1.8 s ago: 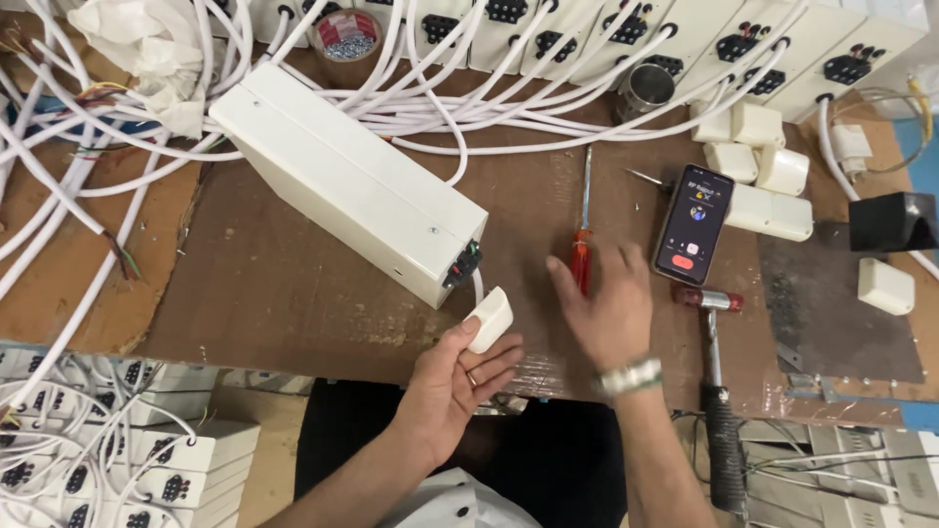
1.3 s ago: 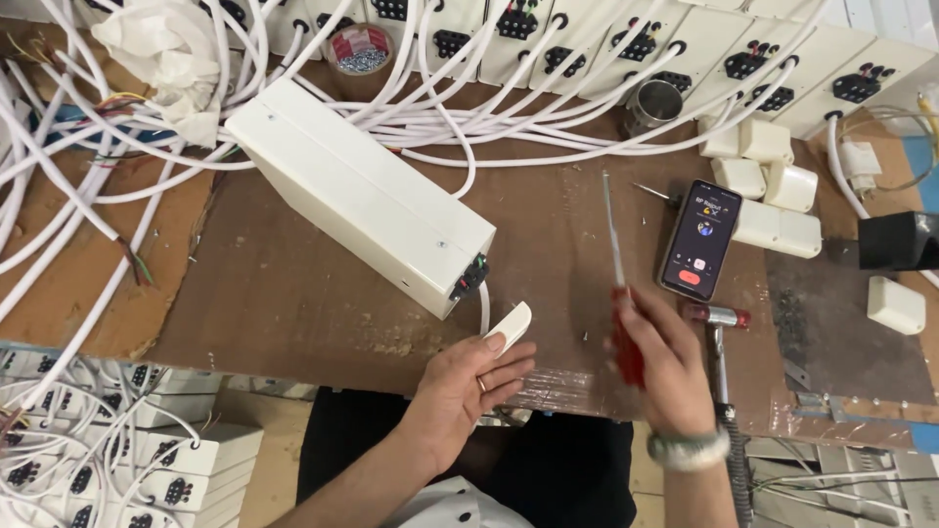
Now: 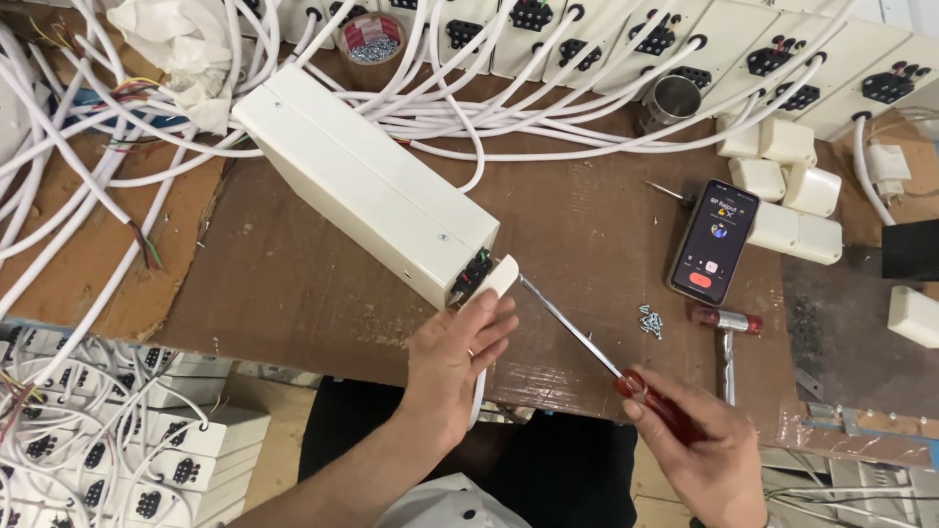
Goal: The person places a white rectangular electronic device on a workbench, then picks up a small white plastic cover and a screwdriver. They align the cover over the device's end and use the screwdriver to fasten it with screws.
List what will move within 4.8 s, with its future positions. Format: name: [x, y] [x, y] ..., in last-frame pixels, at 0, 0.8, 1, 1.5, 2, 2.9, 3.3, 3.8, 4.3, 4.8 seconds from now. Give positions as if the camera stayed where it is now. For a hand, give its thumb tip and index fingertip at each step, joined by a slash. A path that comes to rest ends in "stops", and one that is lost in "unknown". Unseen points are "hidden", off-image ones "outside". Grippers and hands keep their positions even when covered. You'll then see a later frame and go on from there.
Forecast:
small white plastic cover: [496, 282] [486, 264] stops
red-handled screwdriver: [619, 377] [625, 342] [626, 347] [627, 346] [630, 333] [636, 338] [693, 427] [707, 433] [680, 427] [674, 428]
small metal screw: [588, 336] [588, 336] [588, 336] [588, 336] [588, 336] [588, 336] [588, 336] [597, 339] [550, 319] [547, 325]
left hand: [486, 298]/[495, 302] [465, 285]/[485, 285] [465, 285]/[487, 285] [461, 288]/[485, 291] [460, 289]/[486, 291] [457, 294]/[482, 289] [485, 310]/[499, 313] [516, 329]/[532, 335] [543, 330]/[550, 307] [532, 324]/[538, 311]
right hand: [631, 407]/[642, 372] [643, 373]/[659, 339] [662, 371]/[659, 351] [661, 371]/[661, 352] [658, 374]/[665, 345] [667, 379]/[670, 345] [711, 455]/[725, 437] [728, 468]/[739, 450] [708, 462]/[716, 443] [702, 465]/[711, 443]

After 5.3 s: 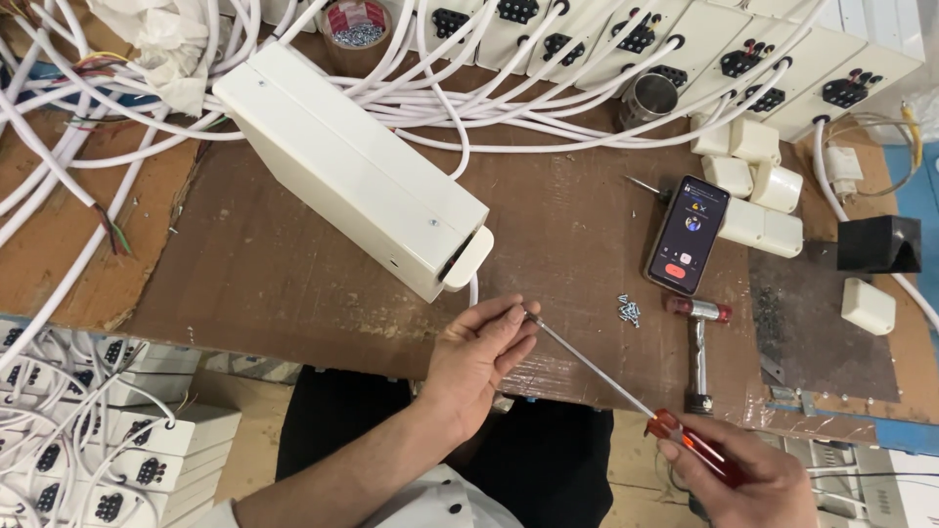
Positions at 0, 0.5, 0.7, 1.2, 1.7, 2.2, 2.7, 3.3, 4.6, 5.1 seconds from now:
small white plastic cover: [469, 257] [469, 257] [469, 257] [469, 257] [469, 257] [466, 252] [455, 247] [444, 248] [440, 257] [440, 257]
red-handled screwdriver: [648, 414] [632, 405] [630, 401] [611, 409] [580, 391] [575, 374] [580, 354] [571, 366] [561, 380] [562, 384]
small metal screw: [527, 312] [519, 310] [515, 308] [506, 317] [469, 295] [466, 295] hidden hidden [457, 294] [455, 296]
left hand: [515, 316]/[520, 303] [503, 309]/[505, 300] [500, 307]/[501, 299] [488, 315]/[493, 298] [441, 281]/[464, 278] [447, 282]/[464, 285] [441, 277]/[462, 281] [430, 271]/[459, 276] [467, 303]/[475, 305] [462, 308]/[474, 299]
right hand: [669, 446]/[679, 425] [651, 447]/[665, 412] [643, 440]/[659, 406] [632, 442]/[640, 410] [601, 425]/[605, 396] [590, 406]/[599, 374] [600, 380]/[605, 348] [591, 390]/[587, 367] [577, 413]/[577, 393] [591, 387]/[576, 406]

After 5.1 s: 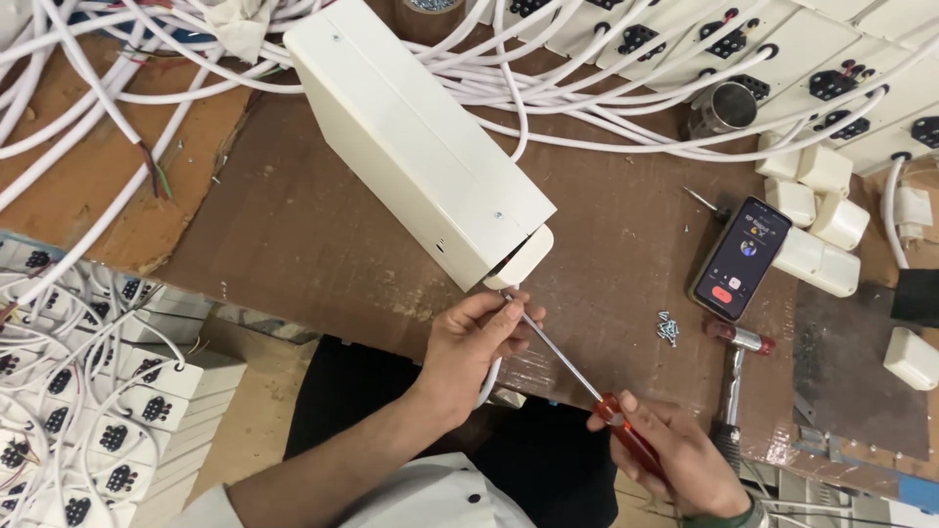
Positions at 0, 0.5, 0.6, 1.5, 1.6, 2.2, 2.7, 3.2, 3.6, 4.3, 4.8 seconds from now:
red-handled screwdriver: [597, 397] [591, 404] [586, 404] [594, 389] [590, 398] [584, 403] [582, 400] [588, 401] [569, 420] [556, 419] [576, 409]
right hand: [630, 406]/[609, 422] [619, 417]/[598, 428] [618, 420]/[592, 436] [607, 416]/[626, 391] [613, 418]/[607, 408] [612, 422]/[603, 418] [595, 435]/[604, 410] [588, 435]/[608, 406] [644, 376]/[669, 347] [696, 346]/[735, 318] [583, 448]/[600, 417]

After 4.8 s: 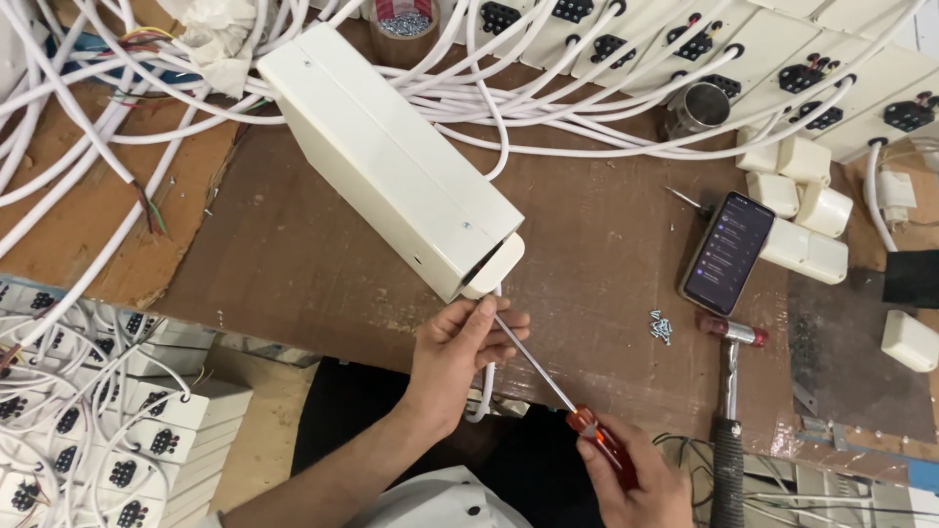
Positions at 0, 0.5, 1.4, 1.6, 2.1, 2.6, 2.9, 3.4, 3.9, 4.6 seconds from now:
red-handled screwdriver: [571, 408] [567, 401] [577, 401] [566, 401] [562, 402] [568, 398] [556, 405] [554, 413] [558, 407] [566, 389]
left hand: [488, 304]/[508, 305] [488, 303]/[506, 302] [488, 309]/[502, 313] [489, 316]/[504, 319] [492, 316]/[506, 317] [493, 310]/[499, 325] [497, 328]/[511, 340] [494, 328]/[506, 339] [494, 327]/[506, 340] [470, 285]/[487, 276]
right hand: [581, 447]/[597, 415] [584, 435]/[577, 420] [599, 411]/[602, 407] [595, 404]/[572, 433] [596, 418]/[581, 420] [582, 428]/[599, 402] [597, 395]/[580, 403] [665, 280]/[715, 248] [679, 358]/[696, 323] [576, 428]/[592, 395]

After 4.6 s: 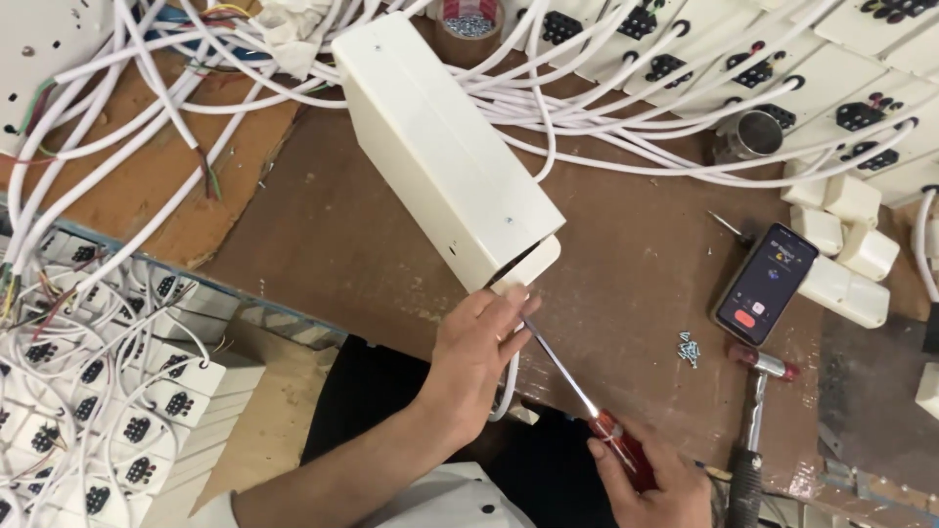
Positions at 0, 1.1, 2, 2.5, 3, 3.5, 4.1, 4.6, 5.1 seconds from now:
white rectangular electronic device: [446, 154] hidden [448, 158] [448, 159] [451, 164] [454, 164] [467, 154] stops
red-handled screwdriver: [590, 406] [593, 399] [614, 410] [609, 402] [603, 405] [621, 407] [610, 404] [611, 404] [590, 416]
small metal screw: hidden [514, 299] [531, 314] [520, 313] [512, 314] [518, 312] [513, 308] [519, 318] [513, 317]
right hand: [597, 447]/[617, 415] [601, 427]/[618, 404] [633, 433]/[631, 424] [629, 420]/[628, 405] [624, 424]/[620, 411] [641, 433]/[643, 406] [629, 435]/[631, 409] [633, 430]/[643, 405] [621, 437]/[615, 438]

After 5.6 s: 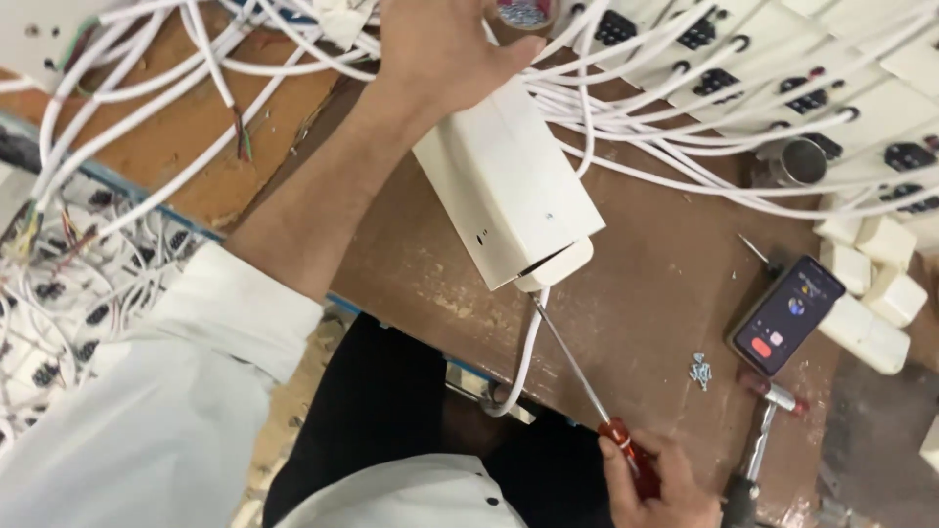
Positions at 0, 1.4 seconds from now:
right hand: [611, 439]/[634, 432] [611, 455]/[611, 441]

